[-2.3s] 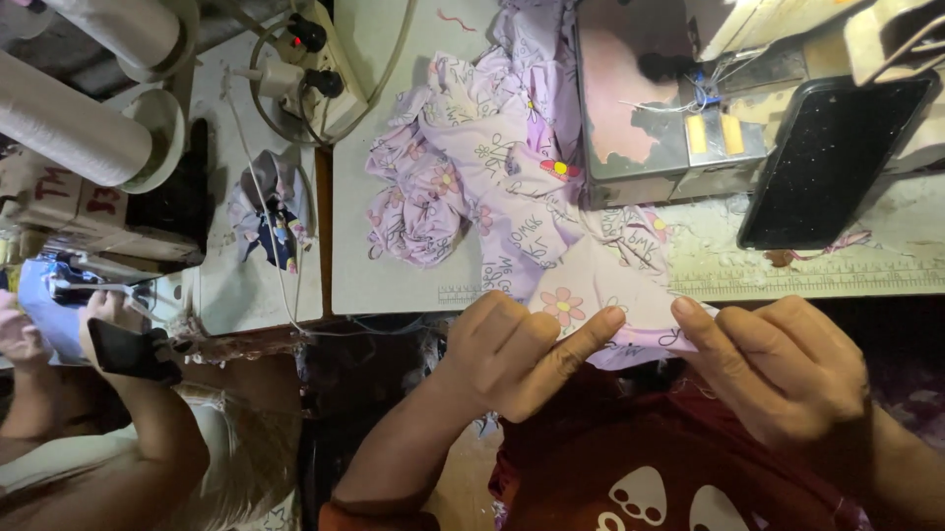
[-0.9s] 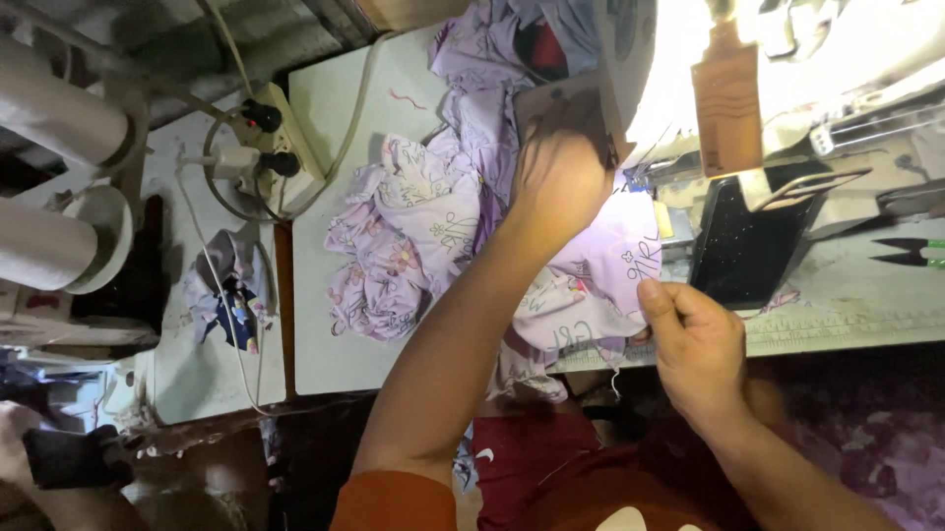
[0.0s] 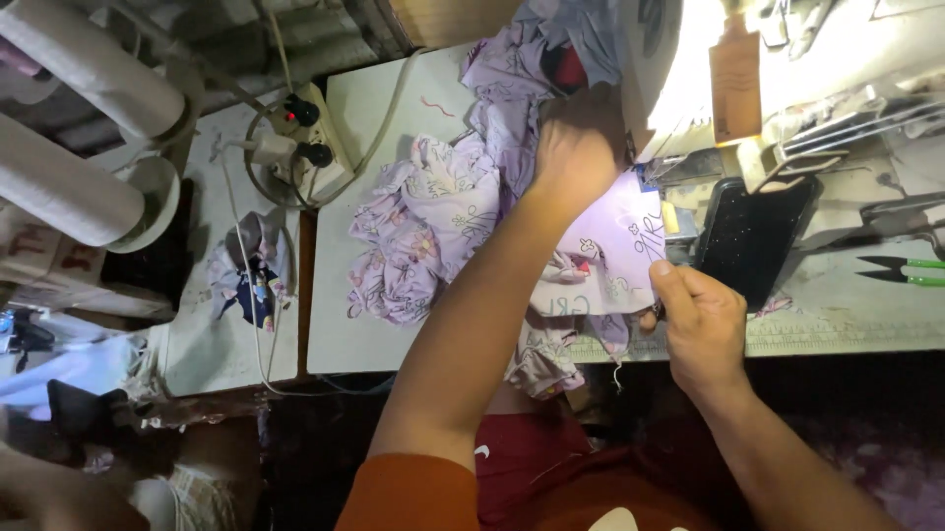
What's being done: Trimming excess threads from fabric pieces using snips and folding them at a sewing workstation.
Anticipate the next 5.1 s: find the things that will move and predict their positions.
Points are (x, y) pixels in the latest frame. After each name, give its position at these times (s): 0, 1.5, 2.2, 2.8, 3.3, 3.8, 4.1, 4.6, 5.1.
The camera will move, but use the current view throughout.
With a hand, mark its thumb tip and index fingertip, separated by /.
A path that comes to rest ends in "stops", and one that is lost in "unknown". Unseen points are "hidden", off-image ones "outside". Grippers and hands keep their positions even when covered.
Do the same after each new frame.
lilac flower-print garment: (598, 265) (587, 214) (540, 261) (568, 417) (557, 357) (542, 318) (541, 310) (538, 299) (551, 288)
left hand: (607, 130)/(615, 119) (554, 220)/(525, 241) (709, 467)/(718, 458) (569, 394)/(548, 365) (521, 498)/(468, 457) (440, 419)/(425, 396) (460, 394)/(439, 379) (457, 365)/(438, 341) (477, 371)/(456, 324)
right hand: (657, 263)/(646, 311) (700, 232)/(676, 267) (579, 194)/(570, 188) (492, 397)/(553, 378) (674, 271)/(678, 266) (664, 281)/(644, 297) (661, 286)/(646, 293) (654, 295)/(637, 301) (651, 283)/(642, 310)

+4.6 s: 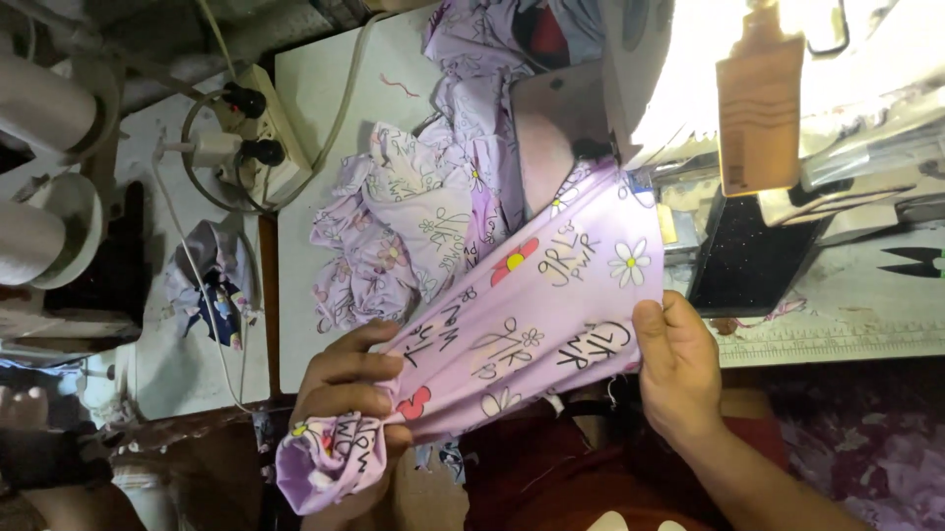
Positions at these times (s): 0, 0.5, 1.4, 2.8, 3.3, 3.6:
lilac flower-print garment: (509, 324) (525, 310) (537, 354) (518, 317) (522, 335) (513, 297)
left hand: (409, 428)/(386, 400) (431, 437)/(408, 373) unknown
right hand: (645, 305)/(626, 308) (642, 291)/(632, 319) (664, 253)/(624, 279) (650, 267)/(632, 294) (652, 272)/(631, 291) (650, 276)/(629, 290)

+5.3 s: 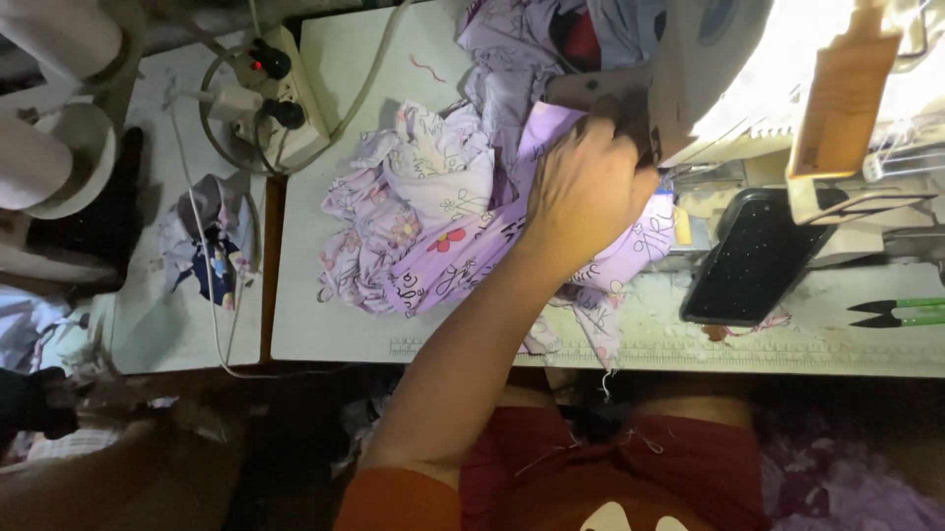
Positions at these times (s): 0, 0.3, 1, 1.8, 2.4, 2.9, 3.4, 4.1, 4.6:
lilac flower-print garment: (502, 236) (501, 235) (466, 265) (495, 254) (506, 288) (496, 283) (494, 282) (494, 290) (507, 296)
green thread snips: (901, 313) (901, 313) (874, 286) (673, 317) (722, 317) (666, 370) (668, 353) (692, 343) (793, 320)
left hand: (654, 168)/(625, 165) (643, 167)/(618, 166) (576, 233)/(566, 208) (586, 292)/(596, 301) (614, 338)/(665, 331) (589, 350)/(622, 302) (591, 317)/(589, 266) (609, 334)/(618, 288) (405, 305)/(389, 303)

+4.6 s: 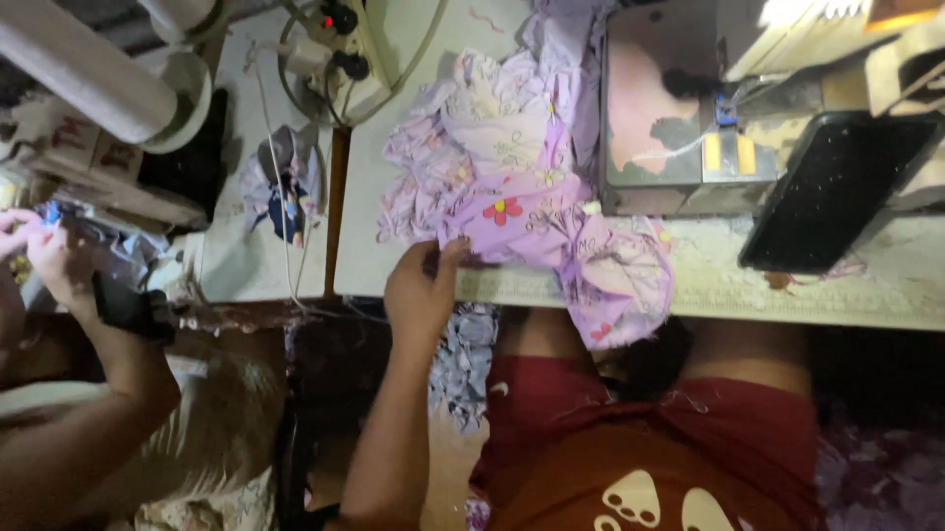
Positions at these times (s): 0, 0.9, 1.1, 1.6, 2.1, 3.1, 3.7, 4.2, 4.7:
lilac flower-print garment: (554, 243) outside (664, 501) (595, 518) (635, 204) (642, 184) (649, 160) (654, 165) (653, 183)
green thread snips: (860, 261) outside stops
left hand: (456, 248)/(441, 248) (625, 417)/(605, 387) (605, 462)/(591, 407) (487, 341)/(526, 309) (677, 97)/(669, 94) (678, 74)/(682, 81) (679, 143)/(725, 108) (688, 115)/(700, 98) (689, 69)/(666, 81)

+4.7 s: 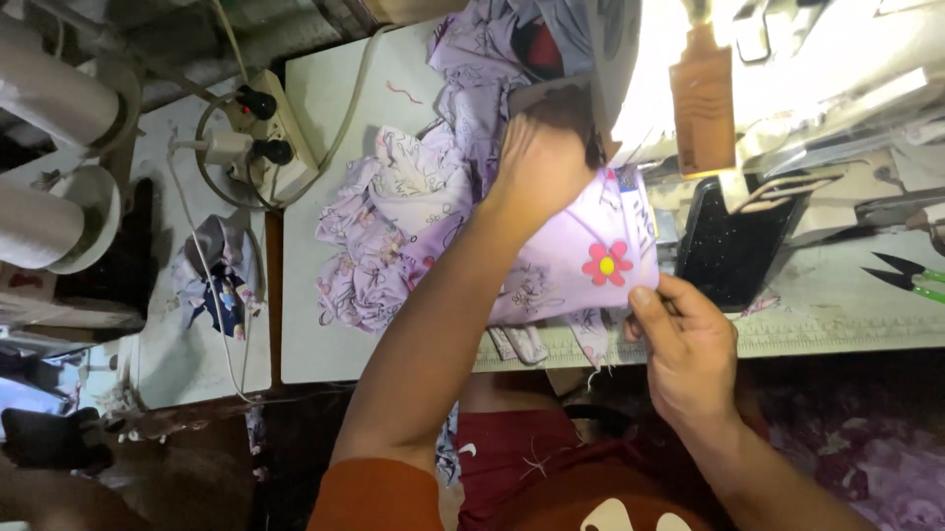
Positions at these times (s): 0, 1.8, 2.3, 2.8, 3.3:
lilac flower-print garment: (569, 263) (561, 239) (557, 247) (568, 265) (584, 277)
left hand: (590, 145)/(572, 155) (573, 184)/(583, 173) (621, 172)/(599, 203) (615, 293)/(633, 300) (737, 439)/(756, 433)

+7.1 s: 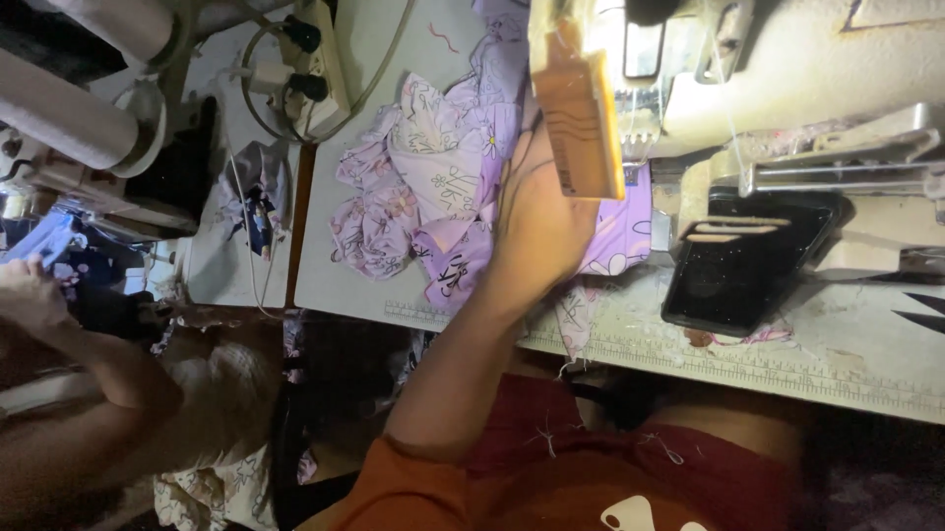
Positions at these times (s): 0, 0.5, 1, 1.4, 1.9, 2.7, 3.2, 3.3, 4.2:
lilac flower-print garment: (539, 236) (550, 224) (524, 224) (563, 214) (531, 254) (537, 237) (507, 284) (510, 301) (507, 221)
left hand: (597, 166)/(589, 169) (431, 117)/(449, 94) (575, 165)/(580, 143) (452, 288)/(463, 241) (400, 312)/(421, 243) (407, 256)/(410, 197) (387, 324)/(401, 337) (378, 343)/(409, 355) (358, 156)/(372, 176)

